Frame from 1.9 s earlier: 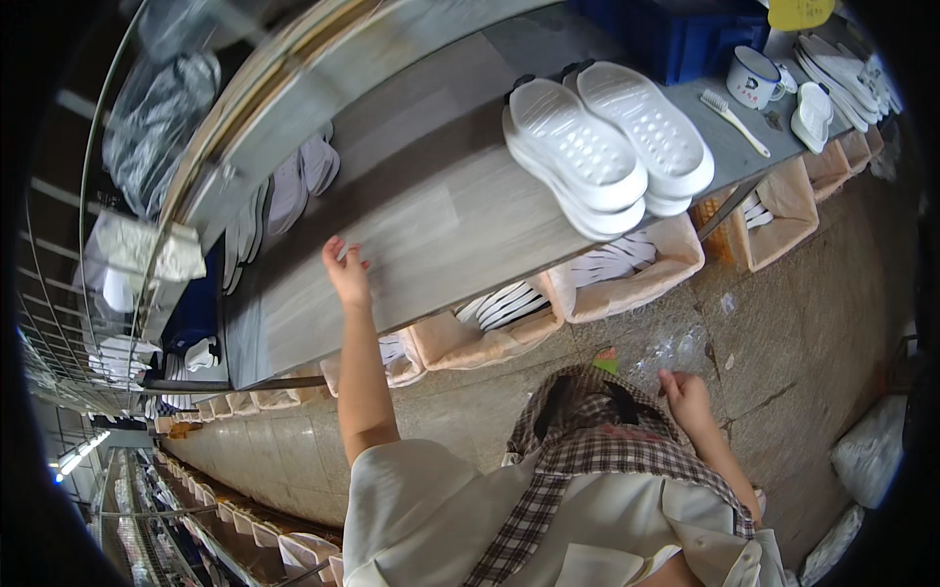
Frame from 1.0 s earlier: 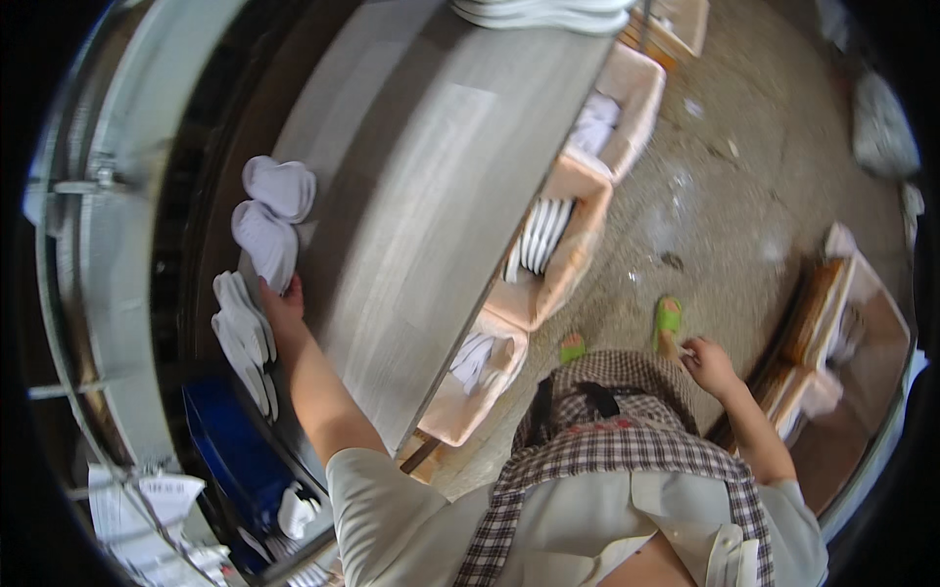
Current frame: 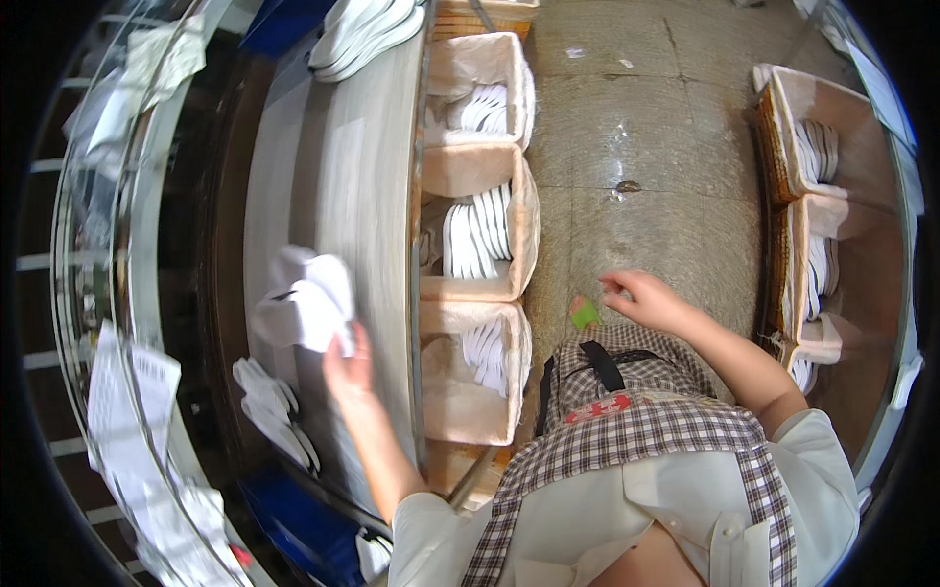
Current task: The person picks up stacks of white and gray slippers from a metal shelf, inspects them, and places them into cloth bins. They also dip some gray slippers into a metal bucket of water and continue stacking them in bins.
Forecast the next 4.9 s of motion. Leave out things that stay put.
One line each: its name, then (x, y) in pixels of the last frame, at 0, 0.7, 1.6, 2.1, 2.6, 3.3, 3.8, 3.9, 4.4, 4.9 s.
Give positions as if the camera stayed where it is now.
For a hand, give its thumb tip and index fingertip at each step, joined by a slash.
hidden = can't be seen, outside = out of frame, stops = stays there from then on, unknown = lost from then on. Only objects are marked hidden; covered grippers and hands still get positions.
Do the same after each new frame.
stack of lavender-white shoe soles: (308, 301) (613, 425) (578, 431) (576, 440) (564, 470) (539, 476) (535, 474) (537, 472) (566, 452) (582, 452)
left hand: (332, 335)/(336, 322) (604, 428)/(572, 383) (520, 408)/(558, 374) (524, 417)/(562, 384) (520, 447)/(544, 405) (530, 466)/(523, 426) (537, 452)/(531, 412) (543, 452)/(529, 409) (557, 452)/(524, 413) (560, 461)/(534, 432)
right hand: (608, 304)/(606, 282) (670, 380)/(618, 357) (610, 454)/(587, 390) (595, 428)/(569, 413) (608, 453)/(576, 388) (585, 464)/(566, 412) (601, 481)/(574, 428) (607, 476)/(578, 423) (617, 459)/(586, 404) (625, 448)/(592, 407)

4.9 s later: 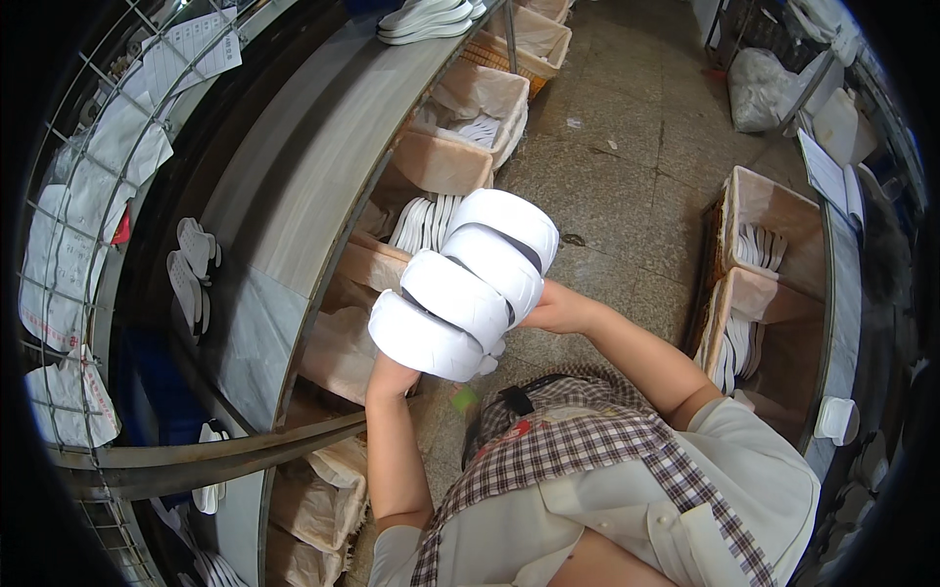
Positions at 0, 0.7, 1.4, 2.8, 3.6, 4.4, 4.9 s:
stack of lavender-white shoe soles: (463, 288) (443, 315) (413, 307) (429, 323) (502, 326) (465, 268) (407, 183)
left hand: (437, 330)/(423, 297) (421, 330)/(416, 302) (393, 321)/(431, 295) (408, 318)/(430, 292) (488, 324)/(471, 308) (434, 318)/(403, 299) (372, 218)/(354, 212)
right hand: (504, 322)/(482, 274) (505, 318)/(486, 305) (491, 310)/(470, 257) (528, 312)/(482, 291) (554, 308)/(534, 300) (564, 241)/(531, 246) (452, 142)/(444, 152)

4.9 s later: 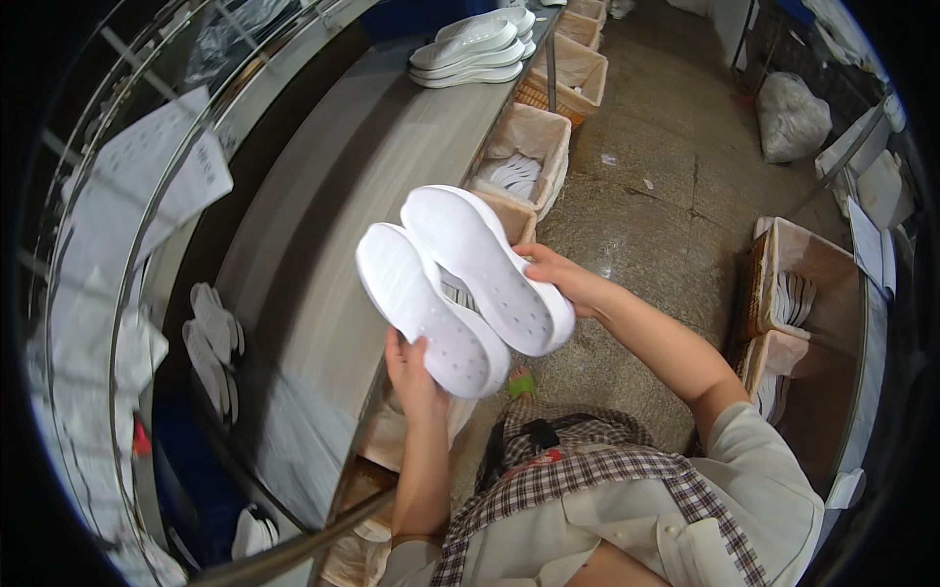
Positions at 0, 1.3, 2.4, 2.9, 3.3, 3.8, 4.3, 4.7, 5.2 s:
stack of lavender-white shoe soles: (461, 291) (407, 156) (398, 162) stops
stack of white soles with black treads: (213, 348) (213, 348) (210, 341) (246, 349) (423, 419) (510, 425) (520, 445) (519, 446) (505, 427)
left hand: (424, 339)/(399, 320) (348, 248)/(327, 242) (201, 373)/(210, 369) (259, 388)/(266, 384) (440, 506)/(438, 480) (492, 451)/(467, 407) (506, 433)/(525, 424) (502, 440)/(514, 429) (491, 445)/(480, 417)
right hand: (523, 266)/(505, 257) (472, 125)/(468, 111) (527, 320)/(523, 308) (546, 373)/(541, 363) (478, 390)/(443, 403) (563, 426)/(531, 395) (564, 420)/(528, 429) (562, 418)/(526, 430) (565, 460)/(553, 409)

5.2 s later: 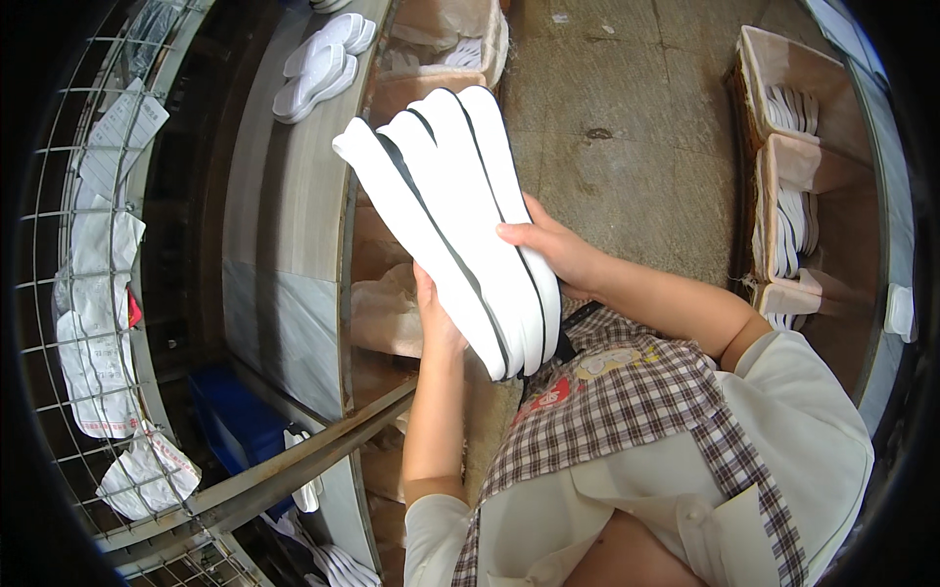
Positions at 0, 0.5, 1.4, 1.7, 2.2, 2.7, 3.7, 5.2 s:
stack of white soles with black treads: (458, 235) (437, 219) (440, 245) (441, 251) (444, 246) (440, 273) (430, 282) (300, 232)
left hand: (449, 258)/(438, 237) (428, 254)/(425, 232) (444, 273)/(445, 239) (454, 281)/(441, 241) (442, 290)/(448, 271) (431, 296)/(448, 266) (378, 300)/(398, 254) (288, 288)/(285, 285)
right hand: (499, 230)/(498, 199) (508, 268)/(491, 194) (549, 233)/(510, 205) (548, 281)/(527, 232) (536, 189)/(482, 179) (533, 232)/(477, 234) (546, 226)/(502, 241) (321, 171)/(310, 187)

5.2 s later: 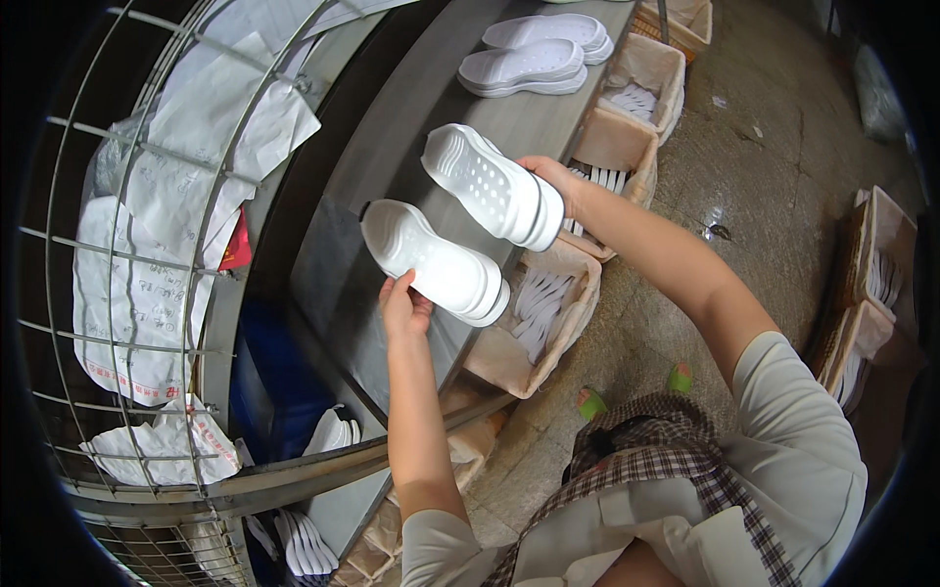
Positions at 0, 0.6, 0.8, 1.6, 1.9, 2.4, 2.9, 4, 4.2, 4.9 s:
stack of three white shoe soles: hidden hidden hidden (267, 467) (267, 467) (267, 467) (290, 475) outside outside outside
left hand: (410, 270)/(405, 264) (422, 269)/(412, 264) (457, 293)/(439, 278) (471, 547)/(459, 529) (406, 548)/(392, 538) (284, 446)/(284, 441) (307, 467)/(308, 463) outside outside outside
right hand: (511, 167)/(491, 179) (487, 169)/(492, 165) (499, 130)/(510, 107) (516, 521)/(514, 517) (543, 547)/(541, 542) (525, 570)/(526, 567) (471, 576)/(479, 570) outside outside outside

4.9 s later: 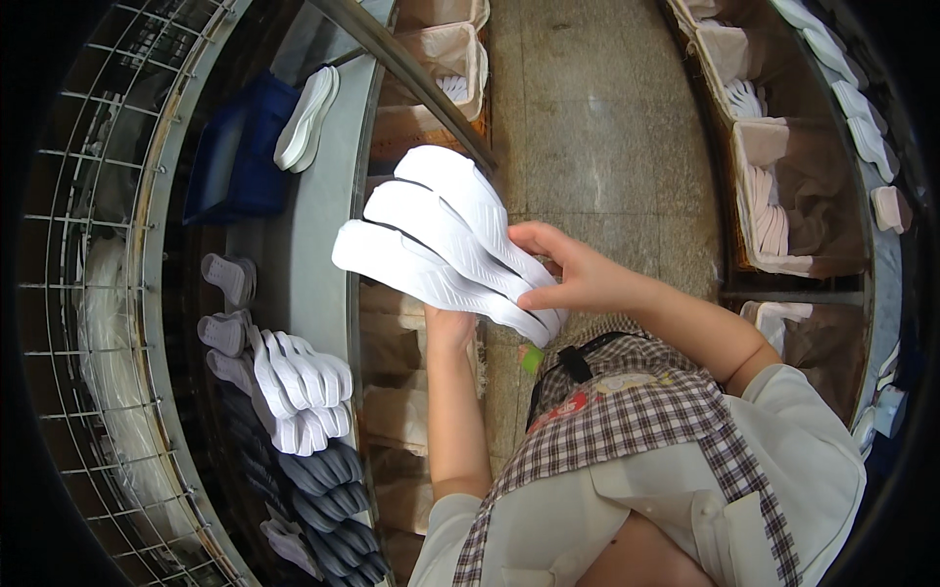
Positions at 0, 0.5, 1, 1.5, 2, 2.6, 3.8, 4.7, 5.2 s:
stack of three white shoe soles: (448, 247) (468, 250) (484, 287) (467, 280) (480, 291) (469, 306) (305, 206) stops
stack of three white shoe soles: (229, 279) (229, 279) (229, 279) (229, 279) (229, 279) (229, 279) (229, 279) (448, 290) (452, 274)
left hand: (465, 265)/(452, 238) (470, 289)/(463, 263) (459, 280)/(430, 253) (422, 328)/(449, 279) (441, 292)/(450, 261) (457, 295)/(466, 274) (242, 299)/(250, 303) (484, 377)/(455, 338) (422, 300)/(422, 266)
right hand: (526, 306)/(503, 234) (536, 307)/(507, 238) (528, 263)/(503, 250) (576, 227)/(519, 208) (561, 273)/(509, 258) (533, 309)/(495, 278) (564, 293)/(560, 296) (460, 270)/(435, 279) (521, 300)/(472, 250)

